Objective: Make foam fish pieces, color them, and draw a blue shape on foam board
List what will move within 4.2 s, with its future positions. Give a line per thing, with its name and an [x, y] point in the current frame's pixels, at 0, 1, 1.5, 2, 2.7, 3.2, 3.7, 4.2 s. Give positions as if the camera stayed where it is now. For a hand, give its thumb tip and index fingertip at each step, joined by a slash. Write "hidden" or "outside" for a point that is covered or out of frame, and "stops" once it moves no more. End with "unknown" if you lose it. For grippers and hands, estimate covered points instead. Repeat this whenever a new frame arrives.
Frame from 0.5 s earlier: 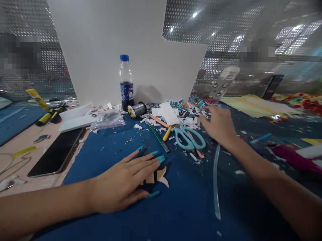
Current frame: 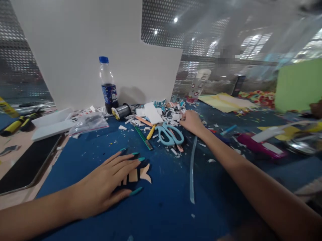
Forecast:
pink marker pen: hidden [162, 120] [160, 132] [171, 108] [156, 120] [134, 146] [153, 131] [156, 131]
segmented foam fish: [130, 177] [128, 169] [125, 167] [126, 168] stops
small white foam scrap: hidden hidden hidden hidden [151, 129] [130, 165] [116, 162] hidden
left hand: [128, 188]/[141, 164] [132, 175]/[134, 148] [126, 169]/[127, 148] [127, 175]/[131, 152] [123, 168]/[126, 151] [128, 163]/[121, 162] [120, 161]/[116, 172] [118, 134]/[109, 111]
right hand: [177, 118]/[179, 114] [161, 119]/[151, 112] [157, 121]/[144, 124] [169, 115]/[176, 104] [152, 124]/[147, 126] [133, 153]/[122, 154] [149, 130]/[141, 134] [153, 125]/[147, 132]

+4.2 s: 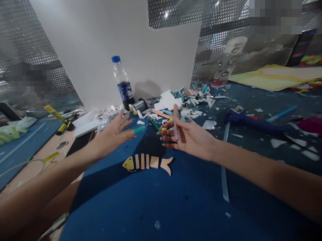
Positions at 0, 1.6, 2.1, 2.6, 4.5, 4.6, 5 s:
pink marker pen: [176, 123] [164, 178] [160, 178] [168, 178] hidden [224, 147] [147, 126]
clear pen cap: hidden [154, 182] [147, 180] [147, 181] [141, 213] [130, 176] [128, 195]
left hand: [137, 128]/[127, 108] [145, 180]/[145, 198] [140, 183]/[143, 197] [141, 183]/[144, 197] [148, 218]/[141, 211] [144, 178]/[133, 173] [131, 183]/[120, 189]

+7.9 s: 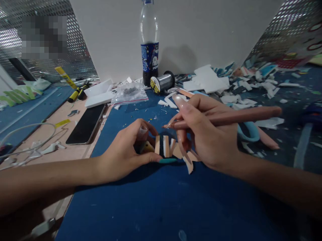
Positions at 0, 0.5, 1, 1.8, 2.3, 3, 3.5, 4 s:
pink marker pen: [225, 118] [201, 130] [192, 121] [193, 122] [193, 125] [188, 128] [189, 130] [191, 130]
segmented foam fish: [171, 148] [169, 151] [168, 151] [167, 152] [167, 153] [166, 155] stops
right hand: [174, 104]/[186, 125] [162, 130]/[167, 127] [159, 130]/[162, 138] [157, 131]/[163, 138] [155, 135]/[161, 142] [154, 137]/[166, 150] [152, 140]/[163, 152] [156, 140]/[165, 153]

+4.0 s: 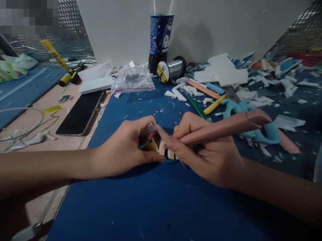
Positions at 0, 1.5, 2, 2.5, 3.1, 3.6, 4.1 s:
pink marker pen: [220, 129] hidden [242, 120] [254, 117] [258, 115] [275, 118] [228, 124]
clear pen cap: [149, 129] [150, 130] [152, 129] [152, 134] [152, 128] [148, 123] [147, 122]
left hand: [168, 156]/[157, 141] [172, 166]/[156, 142] [170, 163]/[153, 138] [171, 161]/[149, 140] [174, 174]/[154, 137] [171, 163]/[148, 134] [169, 161]/[152, 134]
right hand: [168, 137]/[180, 155] [194, 115]/[199, 136] [180, 124]/[191, 142] [185, 122]/[189, 131] [187, 118]/[191, 126] [199, 116]/[202, 130] [172, 129]/[184, 143]

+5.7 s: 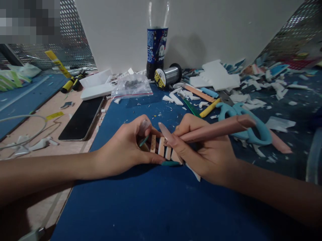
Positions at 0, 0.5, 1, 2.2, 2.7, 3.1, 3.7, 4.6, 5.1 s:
pink marker pen: [213, 131] [213, 134] [214, 135] [238, 121] [239, 117] [222, 122] [209, 127] [213, 131] [212, 131]
segmented foam fish: [168, 151] [168, 152] [168, 152] [165, 145] [163, 147] stops
left hand: [168, 159]/[148, 137] [167, 159]/[151, 136] [169, 157]/[152, 135] [170, 162]/[156, 135] [169, 158]/[149, 136] [169, 158]/[146, 135] [168, 155]/[146, 135] [168, 157]/[149, 136] [169, 156]/[149, 136]
right hand: [165, 135]/[180, 154] [164, 138]/[177, 157] [165, 137]/[178, 156] [183, 112]/[180, 119] [185, 112]/[181, 128] [171, 126]/[178, 140] [166, 131]/[177, 143] [165, 135]/[178, 151] [166, 136]/[182, 152]

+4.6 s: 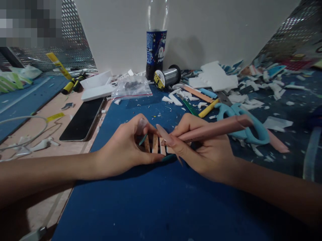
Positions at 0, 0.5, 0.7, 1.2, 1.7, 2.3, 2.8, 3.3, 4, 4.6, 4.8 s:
pink marker pen: [210, 131] [210, 130] [221, 133] [220, 134] [212, 140] [227, 111] hidden [222, 139] [220, 140] [226, 140] [223, 141]
segmented foam fish: [163, 147] [162, 145] [162, 145] [162, 144] [161, 143] [167, 155] [168, 156] [165, 155] stops
clear pen cap: [141, 124] [141, 123] [141, 123] [141, 123] [141, 124] [145, 127] [156, 201] [166, 214] [163, 204] stops
left hand: [168, 156]/[149, 136] [168, 156]/[149, 136] [168, 156]/[150, 136] [166, 155]/[152, 135] [164, 153]/[150, 135] [173, 171]/[153, 135] [168, 198]/[153, 185] [162, 195]/[142, 192] [163, 189]/[148, 185] [161, 185]/[146, 186] [160, 184]/[146, 185]
right hand: [164, 135]/[177, 150] [165, 135]/[181, 152] [169, 137]/[185, 154] [169, 135]/[186, 153] [167, 142]/[181, 160] [184, 106]/[187, 124] [200, 84]/[209, 104] [188, 139]/[193, 159] [184, 143]/[187, 157] [188, 141]/[191, 157] [185, 141]/[193, 159]

